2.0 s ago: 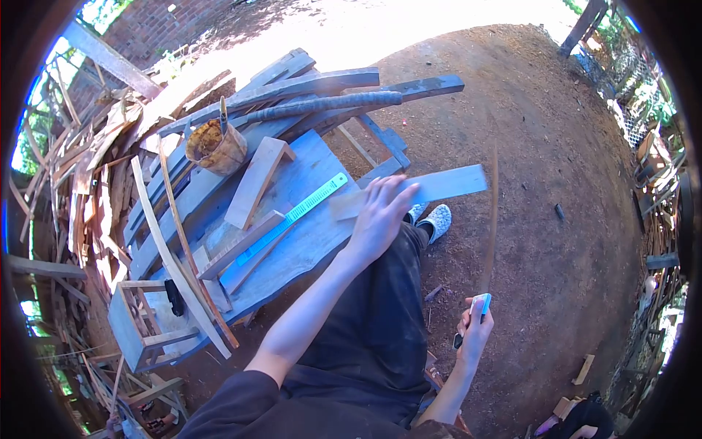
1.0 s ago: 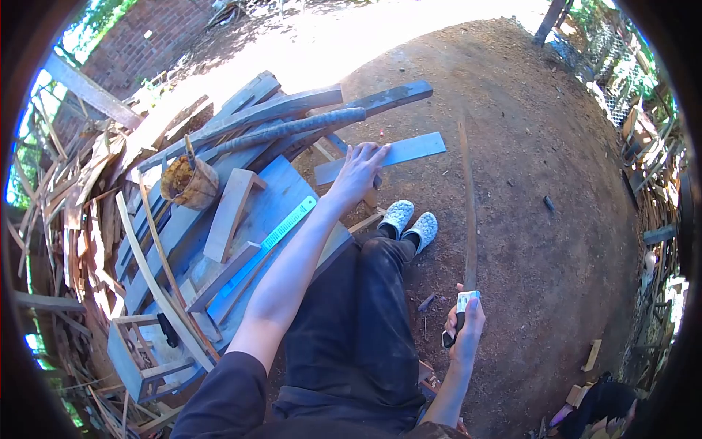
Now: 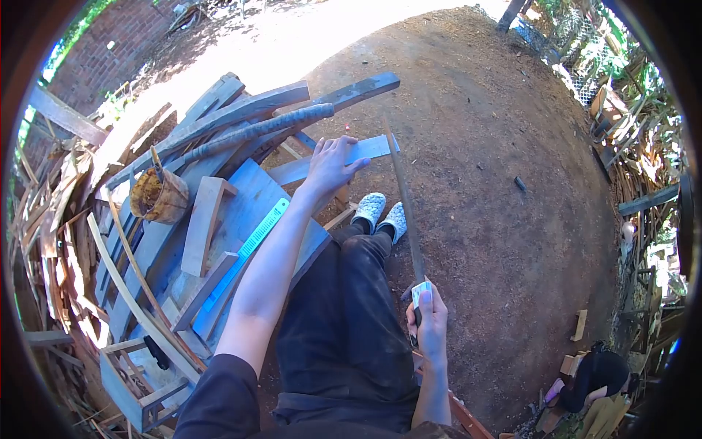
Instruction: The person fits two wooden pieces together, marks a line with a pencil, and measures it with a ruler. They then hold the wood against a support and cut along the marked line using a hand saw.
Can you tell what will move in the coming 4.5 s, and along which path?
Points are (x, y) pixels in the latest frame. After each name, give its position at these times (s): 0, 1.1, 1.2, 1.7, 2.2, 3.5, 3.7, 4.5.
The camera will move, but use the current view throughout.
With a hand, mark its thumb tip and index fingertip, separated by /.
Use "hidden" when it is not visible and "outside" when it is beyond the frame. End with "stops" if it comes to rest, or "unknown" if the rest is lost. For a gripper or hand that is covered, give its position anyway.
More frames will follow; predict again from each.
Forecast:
left hand: (367, 161)/(354, 140) (381, 161)/(350, 146) (381, 160)/(349, 145) (380, 161)/(350, 145) (380, 160)/(350, 146) (380, 160)/(351, 147) (380, 162)/(352, 147) (381, 167)/(350, 153)
right hand: (425, 289)/(417, 274) (413, 287)/(414, 268) (417, 285)/(415, 267) (415, 276)/(413, 260) (417, 291)/(417, 274) (416, 286)/(414, 270) (416, 289)/(414, 273) (411, 297)/(408, 278)

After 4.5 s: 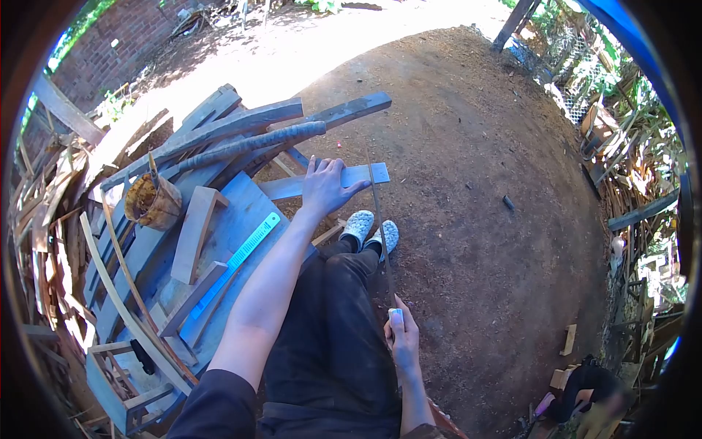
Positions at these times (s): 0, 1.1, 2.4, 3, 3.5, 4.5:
hand saw: (384, 244) (384, 230) (383, 229) (381, 228) (385, 236) (385, 238)
right hand: (396, 312)/(393, 294) (398, 298)/(395, 282) (397, 298)/(393, 284) (396, 295)/(392, 281) (399, 304)/(395, 291) (398, 305)/(393, 291)

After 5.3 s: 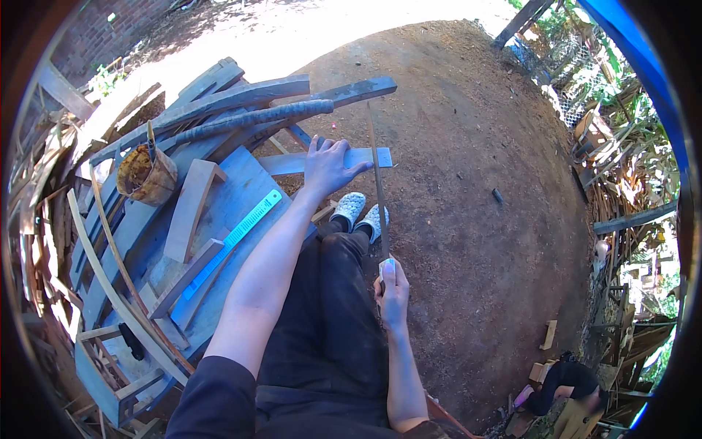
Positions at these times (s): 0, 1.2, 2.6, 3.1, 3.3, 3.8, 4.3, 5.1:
hand saw: (381, 195) (382, 195) (383, 213) (379, 190) (376, 195) (380, 205) (380, 209) (462, 266)
left hand: (372, 167)/(346, 149) (371, 166)/(345, 150) (370, 164)/(346, 147) (372, 167)/(347, 148) (372, 167)/(348, 148) (371, 168)/(348, 150) (373, 170)/(349, 150) (363, 167)/(374, 152)
right hand: (389, 263)/(379, 257) (398, 259)/(384, 260) (399, 277)/(385, 285) (391, 254)/(379, 259) (383, 260)/(374, 257) (389, 273)/(379, 270) (386, 272)/(384, 258) (447, 320)/(457, 310)

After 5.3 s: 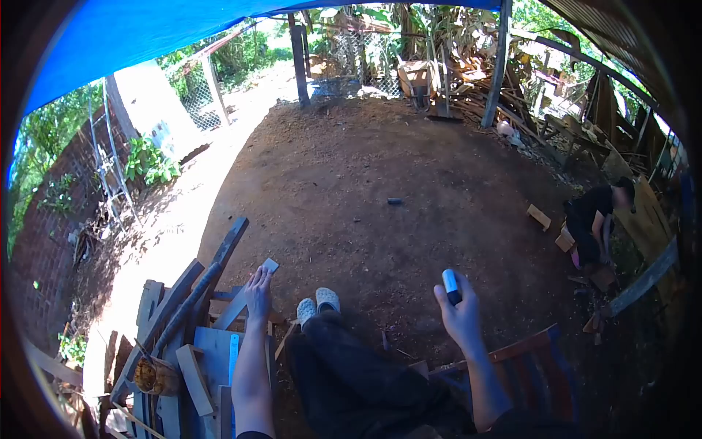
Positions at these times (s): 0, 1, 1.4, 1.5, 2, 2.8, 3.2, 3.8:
hand saw: (444, 271) (356, 281) (357, 270) (323, 239) (296, 279) (302, 291) (302, 294) (294, 291)
left hand: (266, 282)/(269, 271) (258, 283)/(242, 274) (265, 285)/(250, 274) (266, 284)/(250, 276) (268, 280)/(251, 278) stops
right hand: (432, 292)/(444, 276) (379, 312)/(393, 305) (353, 282)/(363, 282) (348, 283)/(351, 288) (331, 305)/(327, 307) (343, 317)/(337, 317) (340, 318)/(337, 318) (329, 317)/(327, 315)

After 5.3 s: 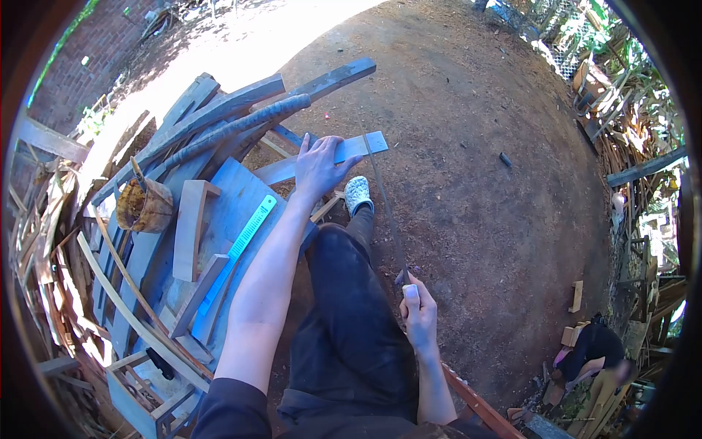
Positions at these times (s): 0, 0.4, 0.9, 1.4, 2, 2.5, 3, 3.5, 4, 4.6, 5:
hand saw: (389, 217) (381, 197) (385, 212) (387, 222) (380, 190) (387, 211) (388, 224) (417, 221) (393, 201) (436, 190) (436, 203)
left hand: (360, 159)/(341, 141) (361, 158)/(341, 141) (360, 160)/(341, 141) (361, 159)/(339, 142) (361, 159)/(340, 141) (359, 158)/(339, 141) (359, 157)/(337, 141) (360, 157)/(338, 140) (362, 159)/(342, 138) (373, 163)/(360, 136) (360, 156)/(367, 128)
right hand: (408, 286)/(405, 272) (399, 258)/(398, 246) (402, 273)/(400, 260) (402, 286)/(400, 272) (394, 247)/(391, 236) (400, 262)/(398, 250) (402, 281)/(399, 269) (429, 281)/(422, 264) (416, 265)/(404, 260) (437, 274)/(423, 263) (437, 279)/(425, 267)

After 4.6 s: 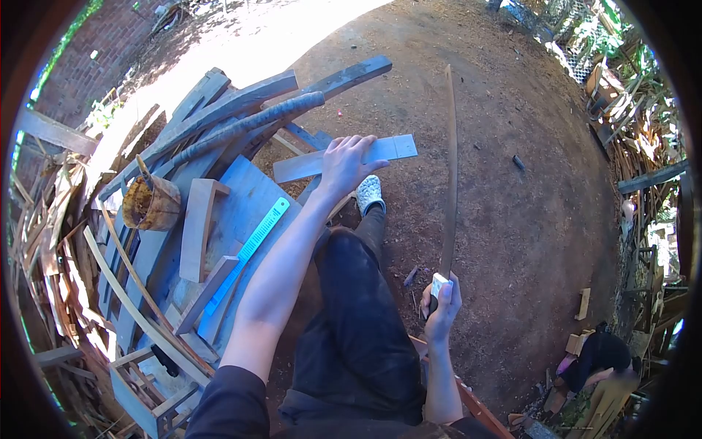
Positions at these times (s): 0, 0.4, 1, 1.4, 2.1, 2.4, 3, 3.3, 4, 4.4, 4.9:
short flat wooden plank: (346, 158) (343, 152) (344, 149) (341, 151) (341, 152) (342, 152) (342, 152) (341, 151) (331, 153) (431, 131) (416, 257)
hand saw: (452, 195) (451, 208) (432, 210) (413, 209) (406, 203) (398, 183) (403, 206) (403, 206) (552, 244) (524, 340) (532, 367)
left hand: (388, 165)/(374, 137) (375, 158)/(383, 129) (381, 159)/(373, 128) (384, 156)/(368, 132) (388, 156)/(364, 138) (387, 156)/(365, 138) (387, 159)/(368, 139) (385, 152)/(363, 133) (364, 156)/(361, 137) (426, 152)/(431, 95) (428, 273)/(417, 219)
right hand: (450, 282)/(436, 269) (449, 287)/(437, 274) (441, 279)/(428, 268) (430, 277)/(416, 271) (419, 269)/(409, 260) (411, 246)/(403, 239) (415, 269)/(403, 265) (416, 272)/(404, 266) (517, 332)/(509, 312) (525, 353)/(520, 333) (535, 374)/(528, 360)

